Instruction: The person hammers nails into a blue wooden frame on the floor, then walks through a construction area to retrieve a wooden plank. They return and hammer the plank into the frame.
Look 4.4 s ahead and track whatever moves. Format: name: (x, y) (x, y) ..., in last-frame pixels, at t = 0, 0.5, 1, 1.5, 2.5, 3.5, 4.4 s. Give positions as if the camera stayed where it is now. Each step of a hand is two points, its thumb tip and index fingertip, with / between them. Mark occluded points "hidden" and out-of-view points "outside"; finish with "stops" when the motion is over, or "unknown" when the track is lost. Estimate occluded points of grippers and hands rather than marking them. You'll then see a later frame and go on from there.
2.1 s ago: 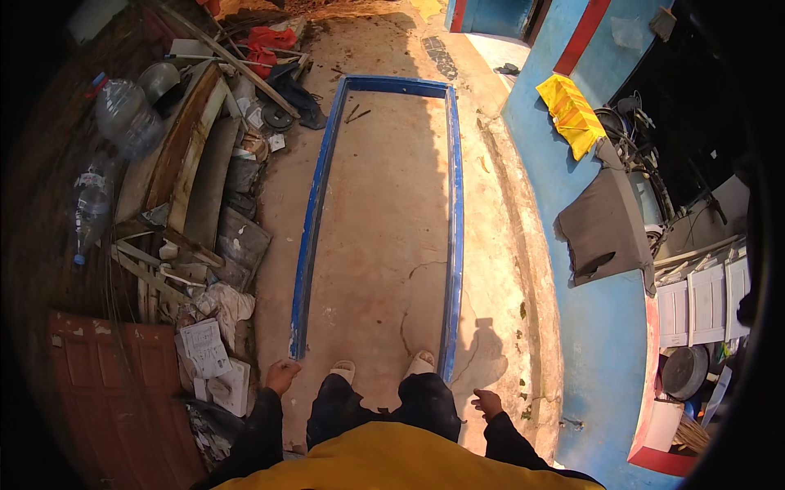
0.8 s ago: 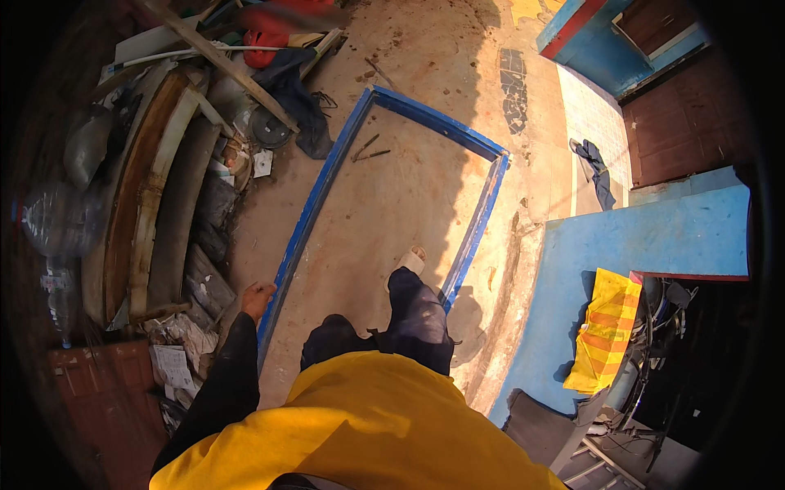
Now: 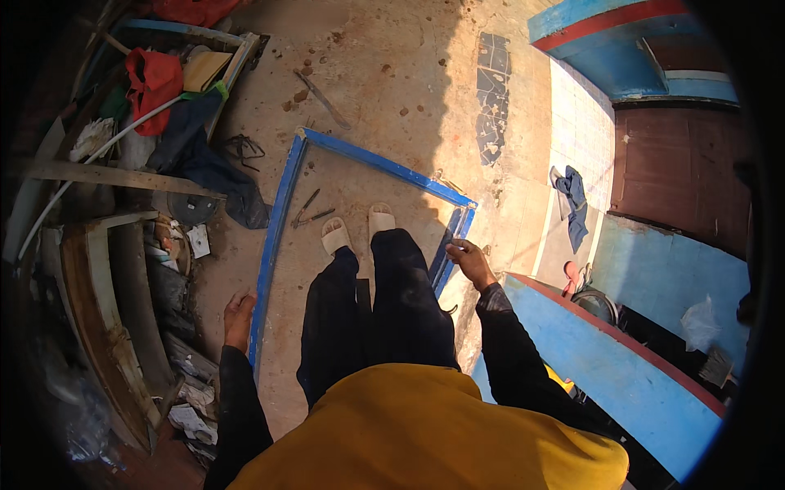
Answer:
hammer with orange and black handle: hidden (457, 191) (459, 189) (385, 113) (339, 125) stops
blue wooden door frame: (353, 151) (353, 151) (322, 143) (326, 136) (325, 137) (326, 147) (329, 150)
left hand: (253, 298)/(249, 291) (277, 214)/(257, 202) (292, 197)/(278, 196) (292, 191)/(280, 189) (291, 193)/(280, 190) (301, 168)/(291, 157) (302, 127)/(304, 130)
right hand: (448, 245)/(449, 244) (461, 190)/(461, 187) (453, 190)/(456, 184) (387, 117)/(388, 116) (340, 124)/(338, 120) stops

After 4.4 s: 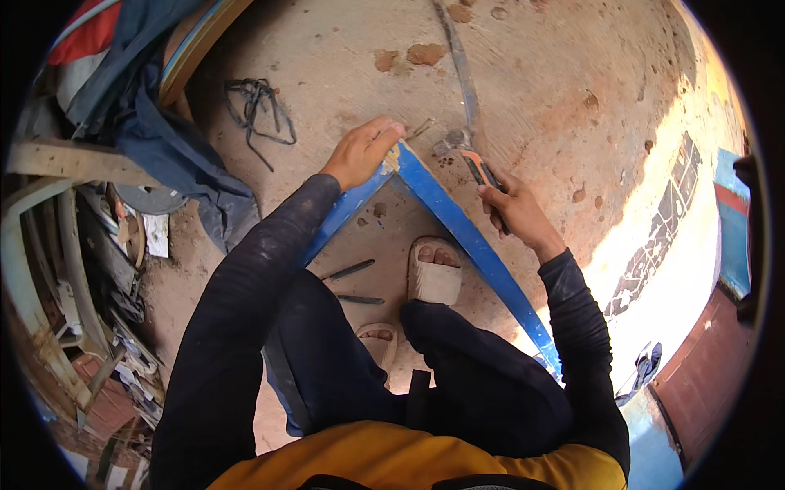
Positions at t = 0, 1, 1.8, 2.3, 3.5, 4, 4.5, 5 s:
hammer with orange and black handle: (478, 171) (341, 157) (340, 186) (520, 168) (508, 169) (481, 176) (490, 192) (482, 177)
blue wooden door frame: (427, 190) (308, 245) (358, 195) (434, 177) (437, 175) (448, 167) (462, 209) (452, 195)
left hand: (400, 131)/(400, 132) (223, 337)/(229, 344) (191, 302)/(172, 309) (412, 112)/(409, 106) (410, 125)/(404, 116) (402, 109)/(398, 113) (326, 244)/(302, 206) (314, 238)/(294, 215)
right hand: (484, 187)/(483, 163) (353, 184)/(369, 151) (355, 211)/(367, 180) (521, 183)/(517, 174) (516, 173)/(510, 158) (491, 183)/(485, 166) (487, 183)/(475, 170) (488, 172)/(481, 159)

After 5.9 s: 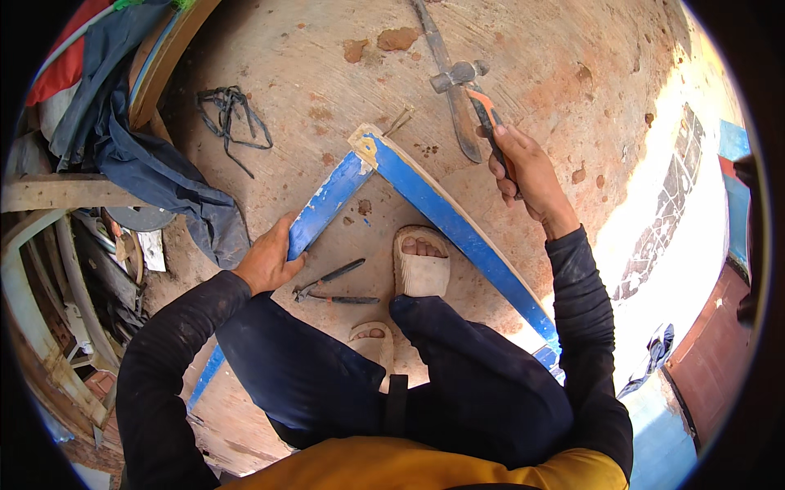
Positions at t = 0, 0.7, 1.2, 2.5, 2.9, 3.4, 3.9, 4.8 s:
hammer with orange and black handle: (483, 113) (480, 103) (472, 118) (483, 109) (596, 77) (588, 65) (593, 72) (624, 50)
right hand: (503, 127)/(484, 137) (499, 117)/(482, 131) (495, 127)/(483, 142) (527, 106)/(515, 124) (593, 83)/(572, 88) (576, 67)/(558, 79) (589, 70)/(571, 80) (611, 54)/(589, 61)

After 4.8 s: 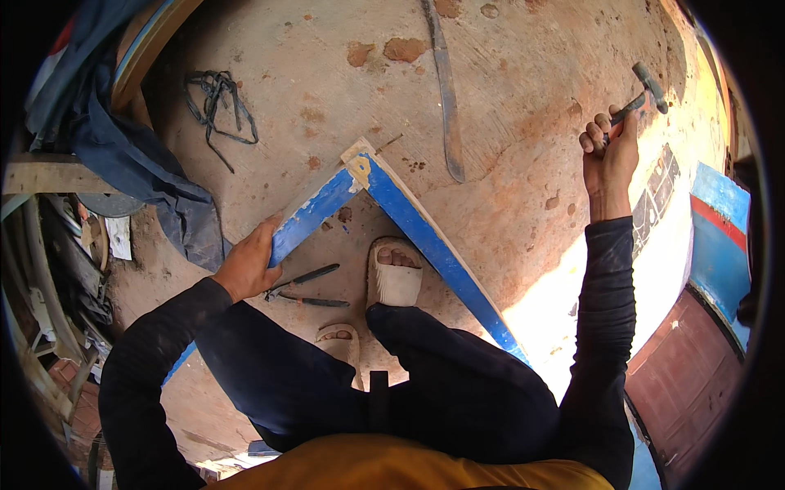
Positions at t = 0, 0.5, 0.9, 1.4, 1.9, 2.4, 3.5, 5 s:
hammer with orange and black handle: (628, 110) (624, 117) (589, 87) (520, 106) (472, 144) (453, 147) hidden hidden
blue wooden door frame: (395, 196) (388, 199) (381, 201) (376, 206) (365, 208) (360, 210) (399, 195) (387, 225)
left hand: (276, 265)/(279, 217) (274, 268)/(276, 217) (273, 264)/(275, 217) (270, 268)/(271, 219) (305, 240)/(297, 193) (312, 231)/(299, 190) (292, 255)/(283, 236) (278, 256)/(273, 236)
right hand: (615, 111)/(592, 113) (603, 112)/(580, 118) (577, 101)/(547, 105) (522, 115)/(500, 138) (475, 159)/(472, 182) (468, 165)/(457, 173) (218, 30)/(221, 12) (287, 29)/(294, 27)

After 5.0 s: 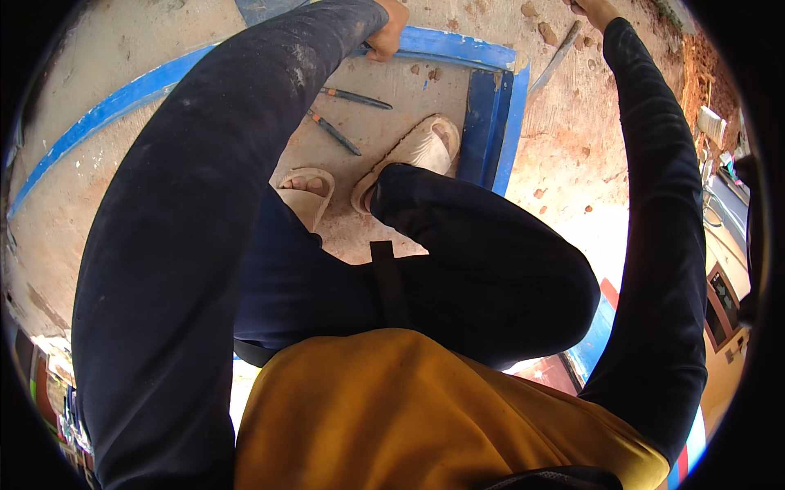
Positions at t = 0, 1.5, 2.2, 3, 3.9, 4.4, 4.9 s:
hammer with orange and black handle: hidden (580, 301) (324, 360) (372, 361) (558, 68) (507, 23) (572, 92)
blue wooden door frame: (503, 104) (479, 121) (464, 244) (490, 149) (484, 107) (501, 111) (483, 114)
left hand: (366, 53)/(370, 37) (367, 52)/(364, 41) (381, 6)/(370, 9) (374, 31)/(361, 22) (419, 74)/(418, 51) (427, 80)/(425, 53) (416, 77)/(423, 47)
right hand: outside (595, 267)/(584, 265) (328, 357)/(326, 354) (368, 355)/(363, 364) (567, 90)/(559, 74) (522, 38)/(508, 30) (570, 103)/(555, 106)

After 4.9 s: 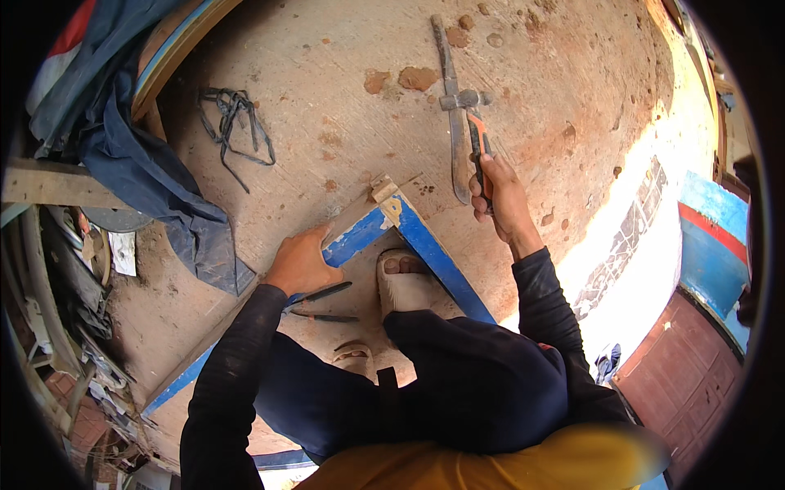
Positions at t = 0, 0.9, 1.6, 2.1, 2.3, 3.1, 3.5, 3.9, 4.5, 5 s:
hammer with orange and black handle: (477, 135) (565, 156) (456, 198) (444, 204) (549, 156) (495, 182) (616, 182) (619, 169) (631, 174) (624, 170)
blue wooden door frame: (417, 235) (394, 241) (397, 239) (398, 237) stops
right hand: (481, 155)/(472, 170) (558, 171)/(540, 175) (460, 206)/(455, 226) (460, 209)/(457, 226) (554, 174)/(541, 189) (494, 192)/(485, 207) (604, 183)/(587, 179) (606, 179)/(587, 173) (617, 171)/(598, 172) (623, 177)/(601, 175)

